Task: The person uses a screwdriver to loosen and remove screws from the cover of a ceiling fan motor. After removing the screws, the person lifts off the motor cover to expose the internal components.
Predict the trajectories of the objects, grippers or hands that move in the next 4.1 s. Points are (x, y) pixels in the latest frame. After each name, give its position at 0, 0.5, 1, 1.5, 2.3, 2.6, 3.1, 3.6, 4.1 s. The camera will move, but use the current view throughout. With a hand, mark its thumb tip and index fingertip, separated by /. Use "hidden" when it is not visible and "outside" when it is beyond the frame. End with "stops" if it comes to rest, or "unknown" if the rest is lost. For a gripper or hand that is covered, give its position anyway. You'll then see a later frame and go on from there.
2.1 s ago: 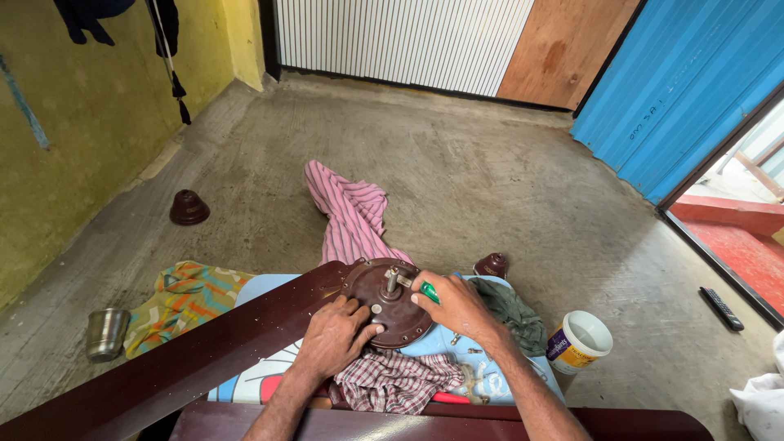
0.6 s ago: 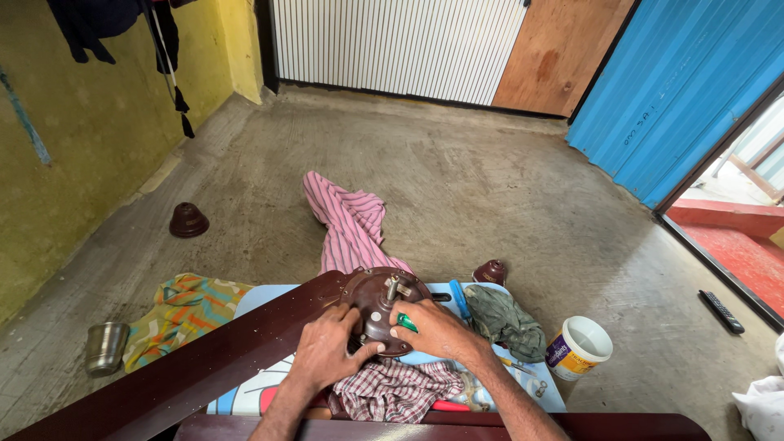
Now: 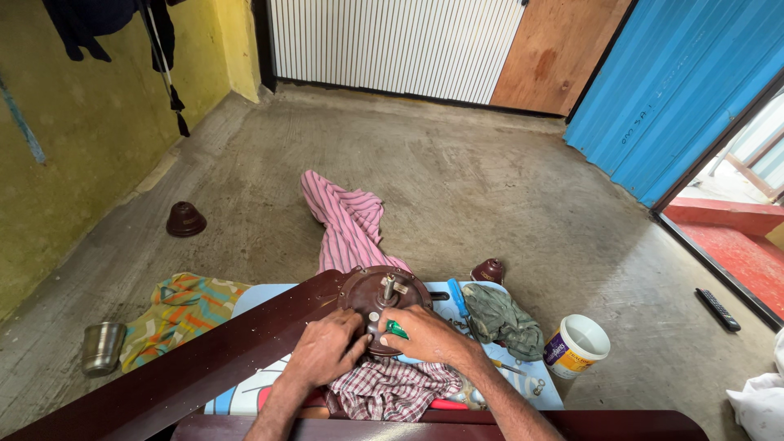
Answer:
green and yellow screwdriver: (396, 330) (395, 332) (395, 332) (394, 331) (394, 332) (386, 339) (375, 342) (367, 347) (368, 340)
left hand: (369, 339)/(358, 322) (375, 347)/(353, 329) (361, 348)/(366, 336) (372, 348)/(355, 339) (368, 352)/(361, 342) (376, 356)/(358, 345) (376, 353)/(359, 352) (365, 357)/(355, 339) (365, 354)/(350, 338)
right hand: (384, 340)/(386, 331) (378, 350)/(387, 338) (384, 345)/(385, 334) (383, 343)/(386, 334) (384, 344)/(387, 335) (389, 347)/(379, 340) (377, 349)/(382, 338) (372, 351)/(355, 338) (359, 354)/(359, 344)

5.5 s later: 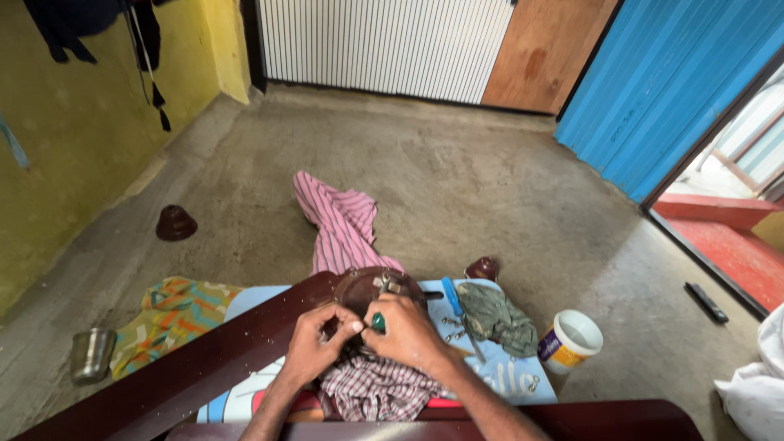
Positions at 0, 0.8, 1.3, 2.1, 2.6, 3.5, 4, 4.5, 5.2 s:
green and yellow screwdriver: (377, 322) (459, 301) (489, 294) (441, 278) (411, 256) (424, 241) (431, 247) (423, 237) (409, 241)
left hand: (360, 324)/(355, 320) (370, 360)/(338, 288) (372, 361)/(343, 288) (358, 331)/(339, 285) (350, 314)/(331, 281) (370, 333)/(352, 286) (371, 335)/(359, 291) (340, 298)/(321, 276) (380, 355)/(342, 284)
right hand: (366, 333)/(372, 324) (438, 310)/(446, 308) (524, 264)/(517, 282) (461, 295)/(447, 301) (402, 290)/(407, 275) (407, 269)/(410, 255) (408, 260)/(413, 248) (406, 260)/(409, 246) (393, 263)/(396, 250)

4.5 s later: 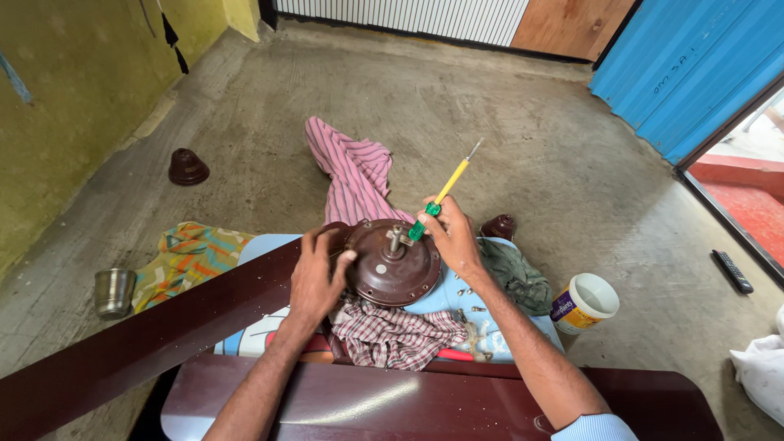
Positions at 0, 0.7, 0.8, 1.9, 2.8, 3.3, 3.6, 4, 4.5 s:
green and yellow screwdriver: (442, 194) (427, 198) (424, 199) (433, 207) (408, 224) (395, 224) (391, 225) (393, 224) (407, 225)
left hand: (353, 253)/(334, 230) (393, 311)/(356, 240) (394, 318)/(355, 241) (387, 312)/(354, 240) (347, 269)/(342, 238) (340, 258)/(337, 240) (343, 268)/(340, 239) (351, 267)/(343, 240) (364, 279)/(343, 238)
right hand: (422, 217)/(427, 203) (409, 219)/(413, 207) (412, 216)/(414, 202) (420, 230)/(425, 219) (401, 262)/(406, 227) (386, 266)/(410, 213) (388, 265)/(404, 224) (388, 263)/(404, 247) (405, 253)/(414, 232)

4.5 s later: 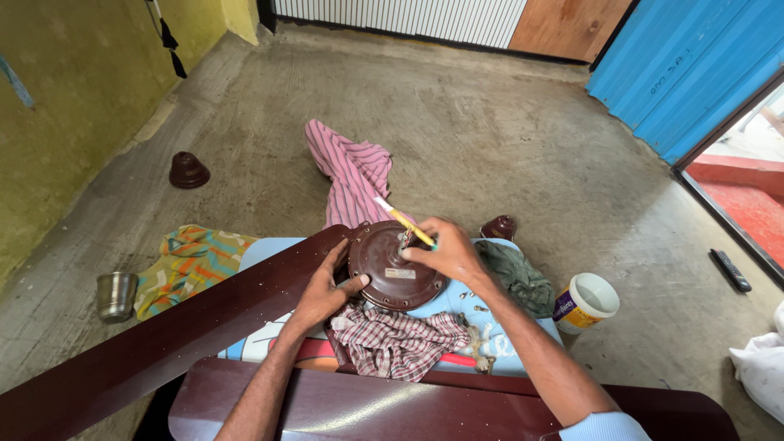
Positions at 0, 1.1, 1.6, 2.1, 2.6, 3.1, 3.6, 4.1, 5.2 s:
green and yellow screwdriver: (410, 227) (459, 243) (461, 248) (487, 414) outside (479, 406) (499, 358) (493, 328) (487, 339)
detached maroon fan blades: (447, 410) (447, 410) (447, 410) (424, 408) (411, 402) (414, 376) (410, 362) stops
left hand: (368, 279)/(347, 239) (344, 263)/(350, 260) (364, 280)/(340, 255) (366, 310)/(350, 286) (361, 309)/(349, 297) (354, 306)/(342, 301) (357, 308)/(352, 266) (396, 311)/(396, 227) (384, 315)/(394, 236)
right hand: (409, 254)/(418, 234) (442, 242)/(443, 252) (446, 250)/(449, 251) (509, 419)/(511, 414) (499, 434)/(493, 407) (480, 411)/(474, 361) (489, 370)/(495, 345) (500, 356)/(497, 329) (497, 361)/(497, 332)

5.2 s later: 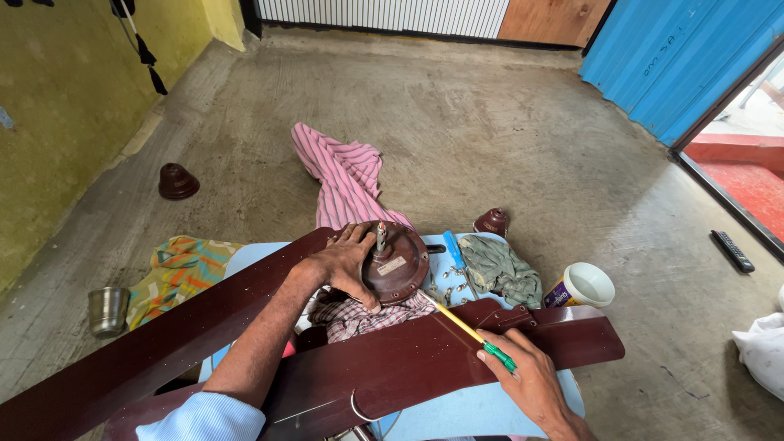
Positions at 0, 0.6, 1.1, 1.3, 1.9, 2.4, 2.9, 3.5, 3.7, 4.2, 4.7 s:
green and yellow screwdriver: (472, 333) (471, 340) (461, 333) (461, 331) (461, 329) (467, 323) (464, 313) (471, 310) (471, 316) stops
left hand: (367, 315)/(376, 235) (365, 313)/(381, 233) (365, 309)/(377, 230) (366, 307)/(376, 230) (371, 312)/(378, 231) (379, 310)/(372, 235) (385, 309)/(368, 237) (399, 290)/(364, 238) (375, 284)/(361, 244) (375, 299)/(357, 239) (383, 299)/(355, 244)
right hand: (482, 355)/(482, 326) (483, 348)/(463, 347) (469, 353)/(466, 331) (468, 349)/(463, 333) (467, 347)/(464, 324) (475, 339)/(470, 319) (481, 335)/(473, 308) (478, 328)/(476, 309) (479, 333)/(472, 312) (483, 333)/(474, 307) (471, 331)/(469, 313)

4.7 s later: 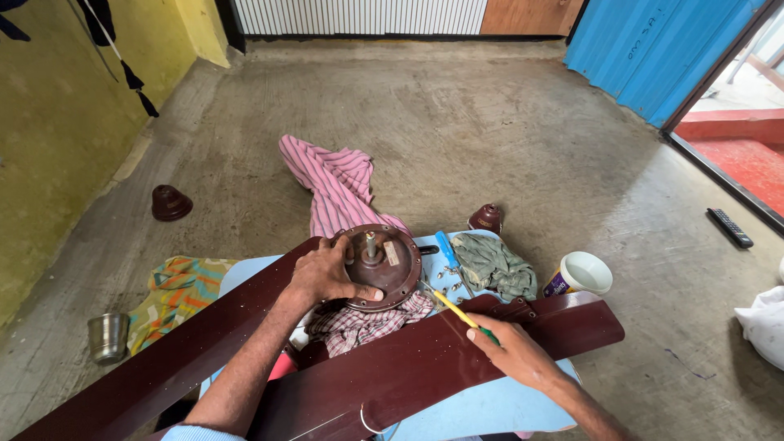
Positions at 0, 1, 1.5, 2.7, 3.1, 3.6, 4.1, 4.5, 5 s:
green and yellow screwdriver: (466, 318) (455, 325) (451, 323) (458, 317) (449, 330) (456, 319) (461, 325) (452, 323) (461, 320)
left hand: (377, 305)/(348, 250) (350, 251)/(330, 246) (341, 256)/(331, 253) (321, 259)/(327, 255) (325, 267)/(330, 253) (340, 245)/(344, 234) (352, 246)/(338, 240) (357, 245)/(334, 243) (353, 248)/(326, 252)

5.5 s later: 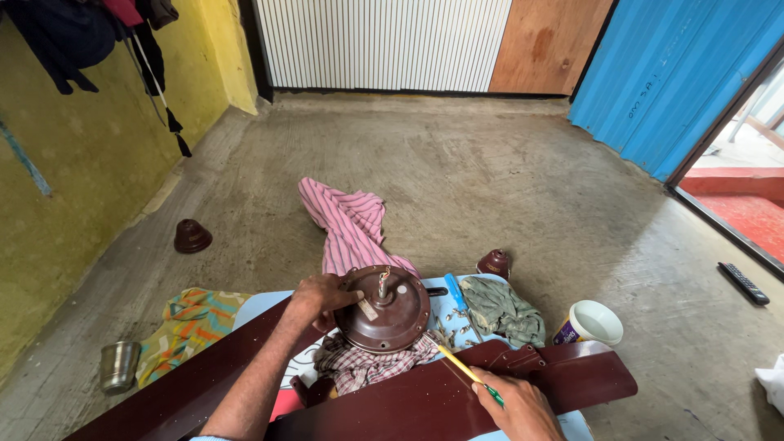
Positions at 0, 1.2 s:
left hand: (359, 295)/(337, 309) (359, 287)/(345, 283)

